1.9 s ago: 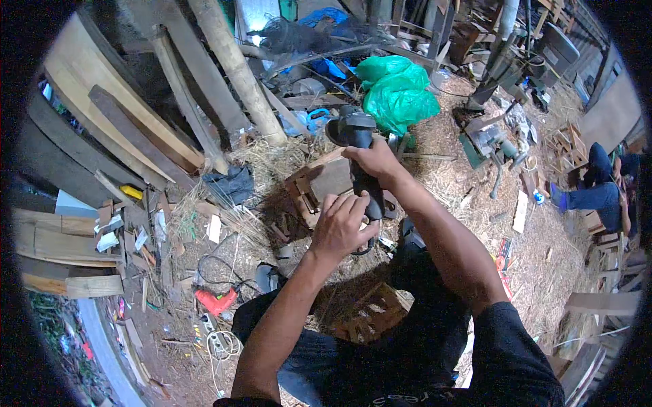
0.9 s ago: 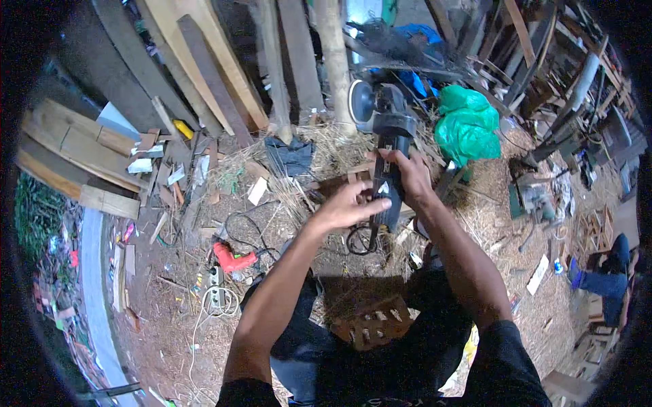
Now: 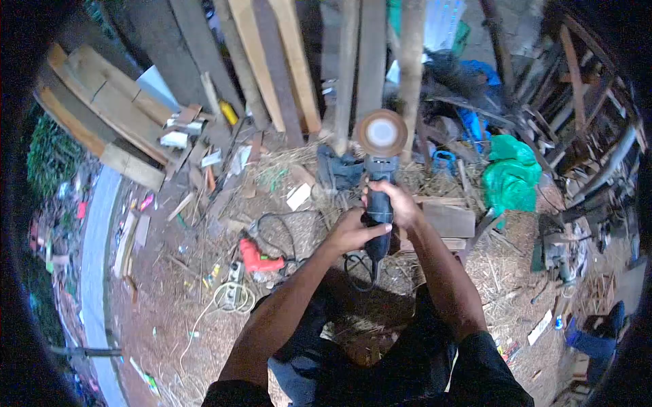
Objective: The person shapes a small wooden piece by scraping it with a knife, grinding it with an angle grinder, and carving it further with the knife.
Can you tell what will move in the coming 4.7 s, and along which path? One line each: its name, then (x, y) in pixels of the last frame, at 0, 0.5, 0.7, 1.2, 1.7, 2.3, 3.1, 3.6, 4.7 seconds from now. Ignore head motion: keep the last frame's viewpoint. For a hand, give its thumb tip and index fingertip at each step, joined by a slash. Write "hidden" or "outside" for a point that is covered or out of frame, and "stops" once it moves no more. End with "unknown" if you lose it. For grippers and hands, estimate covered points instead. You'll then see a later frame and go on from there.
black angle grinder: (380, 188) (319, 211) (301, 212) (286, 214) stops
small hooked wooden piece: hidden hidden (248, 220) (263, 241) (268, 240) (302, 195) (449, 185) (459, 189) (456, 212)
knife with dark handle: hidden hidden hidden (354, 232) (354, 232) (360, 230) (474, 151) (470, 205) (449, 219)
left hand: (389, 228)/(380, 223) (288, 210)/(282, 219) (255, 220)/(255, 224) (269, 241)/(267, 241) (271, 237)/(269, 240) (300, 195)/(305, 188) (442, 195)/(447, 195) (452, 199)/(458, 192) (447, 227)/(457, 214)
right hand: (372, 183)/(366, 188) (305, 212)/(309, 206) (292, 217)/(297, 211) (278, 217)/(289, 208) (296, 219)/(305, 207) (362, 214)/(363, 208) (460, 167)/(459, 158) (481, 226)/(479, 209) (465, 247)/(459, 217)

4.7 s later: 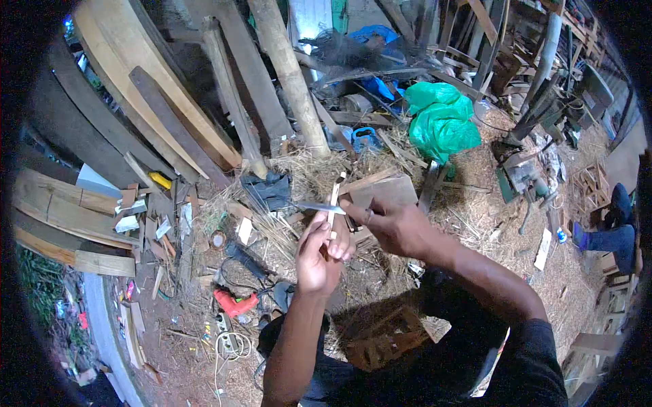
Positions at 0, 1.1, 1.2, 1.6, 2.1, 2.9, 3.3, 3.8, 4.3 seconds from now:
small hooked wooden piece: (333, 201) (335, 216) (340, 218) (335, 216) (336, 210) (329, 202) (334, 198) stops
knife with dark handle: (337, 210) (345, 209) (346, 200) (340, 202) (342, 197) (342, 191) (333, 205) (336, 206) (336, 210)
left hand: (326, 224)/(340, 202) (330, 236)/(339, 207) (332, 238)/(342, 206) (332, 235)/(337, 205) (328, 227)/(338, 208) (320, 219)/(333, 195) (325, 218)/(339, 203) stops
right hand: (378, 228)/(348, 203) (378, 230)/(348, 207) (382, 220)/(354, 197) (378, 224)/(348, 203) (375, 222)/(348, 199) (372, 215)/(347, 192) (374, 219)/(349, 198) (376, 216)/(354, 198) (375, 222)/(350, 204)

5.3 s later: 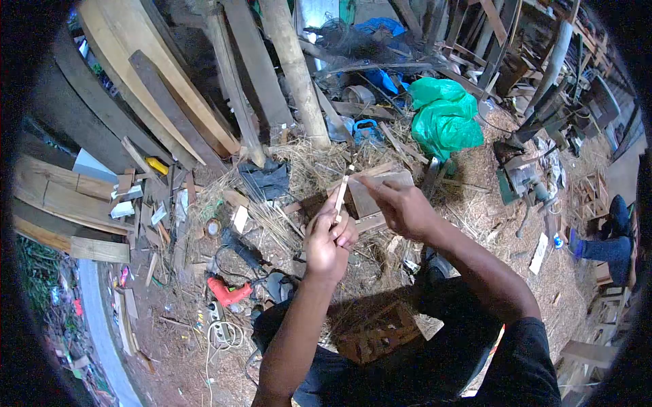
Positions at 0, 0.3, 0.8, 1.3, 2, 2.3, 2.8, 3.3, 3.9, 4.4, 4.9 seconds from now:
small hooked wooden piece: (341, 194) (339, 201) (340, 188) (320, 172) (358, 195) (347, 196) (317, 175) (321, 182) (319, 186) (318, 188) (325, 188)
knife with dark handle: (354, 178) (354, 188) (372, 164) (381, 172) (352, 180) (340, 184) (320, 190) (323, 206) (327, 200) (333, 194) (340, 190)
left hand: (334, 211)/(344, 185) (331, 210)/(344, 183) (329, 203)/(343, 177) (338, 190)/(347, 185) (337, 193)/(356, 199) (328, 204)/(347, 194) (307, 198)/(319, 189) (310, 210)/(319, 180) (304, 216)/(318, 183) (306, 217)/(318, 190) (311, 221)/(323, 191)
right hand: (381, 206)/(362, 178) (376, 198)/(361, 180) (387, 185)/(378, 171) (370, 200)/(369, 189) (386, 181)/(384, 168) (375, 176)/(370, 153) (363, 214)/(334, 191) (370, 223)/(336, 205) (371, 214)/(336, 198) (377, 207)/(343, 189) (382, 200)/(350, 184)

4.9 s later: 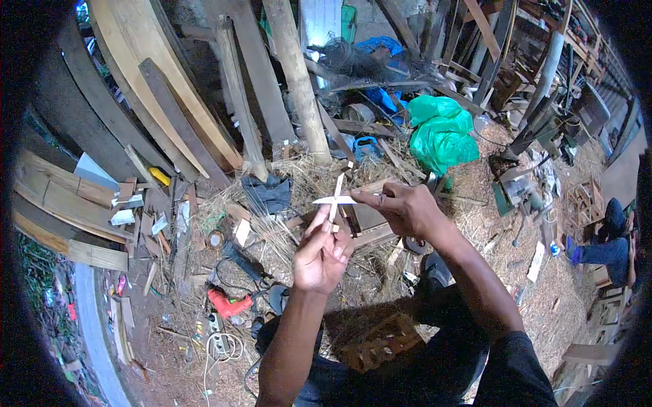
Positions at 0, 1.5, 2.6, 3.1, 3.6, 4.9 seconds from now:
small hooked wooden piece: (336, 196) (341, 199) (325, 188) (332, 189) (337, 204) (356, 224)
knife with dark handle: (348, 199) (343, 205) (389, 188) (377, 195) (374, 198) (384, 203)
left hand: (324, 226)/(334, 200) (337, 216)/(345, 194) (335, 202)/(340, 197) (341, 199)/(346, 191) (314, 193)/(326, 191) (356, 223)/(363, 219)
right hand: (386, 209)/(358, 193) (377, 218)/(354, 200) (377, 193)/(377, 190) (365, 204)/(363, 202) (363, 210)/(360, 208) (374, 209)/(369, 194)

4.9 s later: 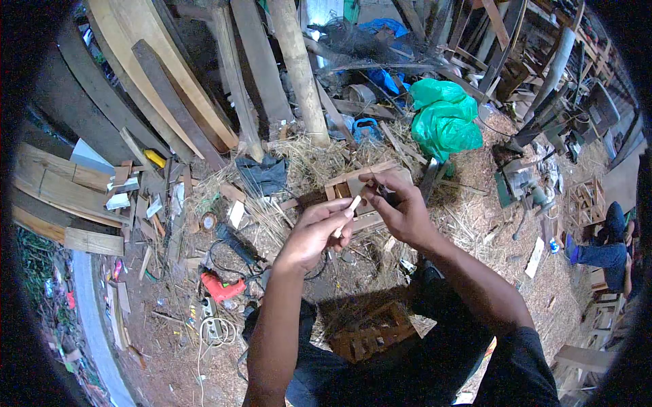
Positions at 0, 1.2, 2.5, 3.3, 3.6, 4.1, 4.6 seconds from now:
small hooked wooden piece: (350, 210) (325, 189) (323, 192) (329, 194) (333, 194) (334, 192) (320, 191)
knife with dark handle: (381, 187) (326, 185) (326, 196) (328, 200) (337, 189) (332, 196) (343, 180)
left hand: (350, 209)/(358, 204) (318, 197)/(329, 179) (320, 202)/(330, 190) (323, 205)/(333, 185) (327, 204)/(337, 188) (326, 203)/(337, 182) (317, 191)/(327, 174)
right hand: (370, 194)/(365, 177) (369, 210)/(341, 188) (367, 215)/(344, 198) (377, 221)/(349, 200) (377, 216)/(350, 194) (379, 227)/(349, 196) (378, 210)/(356, 179)

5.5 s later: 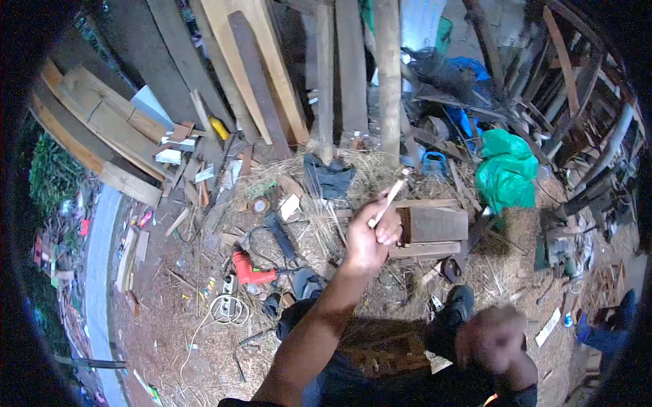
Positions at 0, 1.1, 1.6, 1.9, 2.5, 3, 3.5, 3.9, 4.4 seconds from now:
small hooked wooden piece: (388, 199) (350, 185) (377, 190) (391, 196) (433, 226) (433, 235) (413, 203) (411, 209) (409, 202)
knife with dark handle: hidden (413, 237) (432, 220) (432, 213) (464, 205) (462, 204) (414, 214) (423, 200) (410, 212)
left hand: (380, 201)/(400, 187) (373, 182)/(376, 191) (372, 187)/(386, 180) (387, 192)/(398, 187) (428, 223)/(424, 236) (433, 236)/(436, 235) (407, 211)/(419, 196) (406, 216)/(417, 201) (400, 214)/(413, 200)
right hand: (471, 332)/(463, 332) (425, 252)/(419, 251) (438, 238)/(433, 234) (437, 228)/(437, 220) (446, 219)/(446, 208) (447, 218)/(447, 209) (440, 247)/(426, 220) (444, 235)/(432, 204) (437, 240)/(420, 212)

